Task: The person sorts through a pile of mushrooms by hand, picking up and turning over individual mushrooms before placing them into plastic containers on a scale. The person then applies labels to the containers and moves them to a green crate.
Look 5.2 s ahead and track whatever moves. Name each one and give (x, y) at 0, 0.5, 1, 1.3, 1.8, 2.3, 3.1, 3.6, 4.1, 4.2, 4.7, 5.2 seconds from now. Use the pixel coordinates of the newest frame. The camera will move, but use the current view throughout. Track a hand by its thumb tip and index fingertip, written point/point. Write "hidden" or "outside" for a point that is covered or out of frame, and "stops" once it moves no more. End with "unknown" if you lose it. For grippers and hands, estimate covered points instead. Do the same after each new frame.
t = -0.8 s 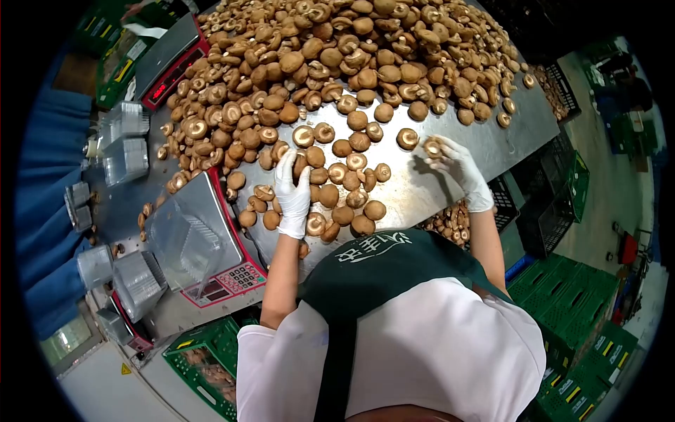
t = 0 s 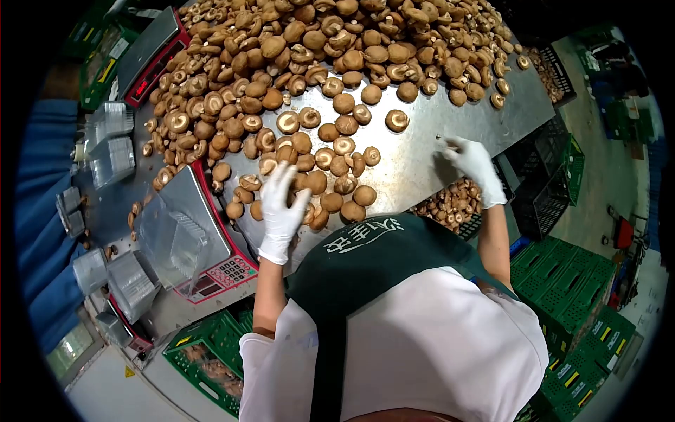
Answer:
brown shiitake mushroom: (371, 156) (381, 143) (399, 159) hidden hidden hidden hidden hidden hidden hidden hidden hidden
brown shiitake mushroom: (345, 184) (345, 184) (345, 184) (345, 184) (348, 182) (390, 168) hidden hidden hidden hidden hidden hidden
brown shiitake mushroom: (340, 166) (340, 166) (340, 166) (340, 166) (340, 166) (340, 166) (340, 166) (333, 168) (403, 158) (440, 168) hidden hidden
brown shiitake mushroom: (302, 142) (302, 142) (302, 142) (302, 142) (302, 142) (302, 142) (302, 142) (302, 142) (302, 142) (302, 142) (300, 132) (320, 147)
left hand: (307, 192)/(294, 167) (333, 198)/(327, 175) (338, 205)/(343, 186) (337, 194)/(333, 177) (337, 190)/(336, 174) (310, 176)/(301, 161) (328, 200)/(316, 174) (281, 179)/(274, 167) (269, 173)/(263, 162) (270, 166)/(264, 155) (303, 131)/(292, 119) (306, 145)/(312, 133)
right hand: (443, 149)/(445, 140) (382, 145)/(375, 132) (396, 141)/(391, 146) (364, 179)/(370, 172) (353, 186)/(351, 173) (402, 167)/(383, 152) (352, 142)/(349, 140) (340, 162)/(339, 159) (402, 167)/(402, 154) (445, 177)/(442, 164) (434, 159)/(433, 149) (329, 167)/(323, 127)

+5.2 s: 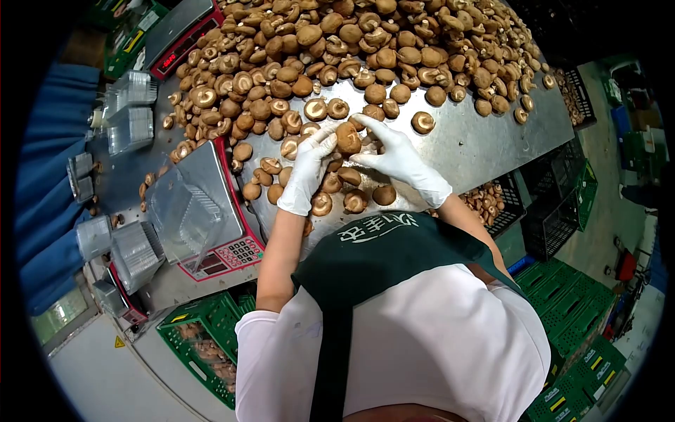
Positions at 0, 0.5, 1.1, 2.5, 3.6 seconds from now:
brown shiitake mushroom: (348, 137) (470, 185) hidden hidden hidden
left hand: (335, 133)/(340, 123) (275, 153)/(273, 144) (291, 163)/(278, 138) (275, 179)/(256, 162) (327, 168)/(326, 143)
right hand: (356, 158)/(354, 117) (469, 197)/(468, 184) (386, 118)/(388, 97) (455, 166)/(460, 154) (360, 159)/(347, 160)

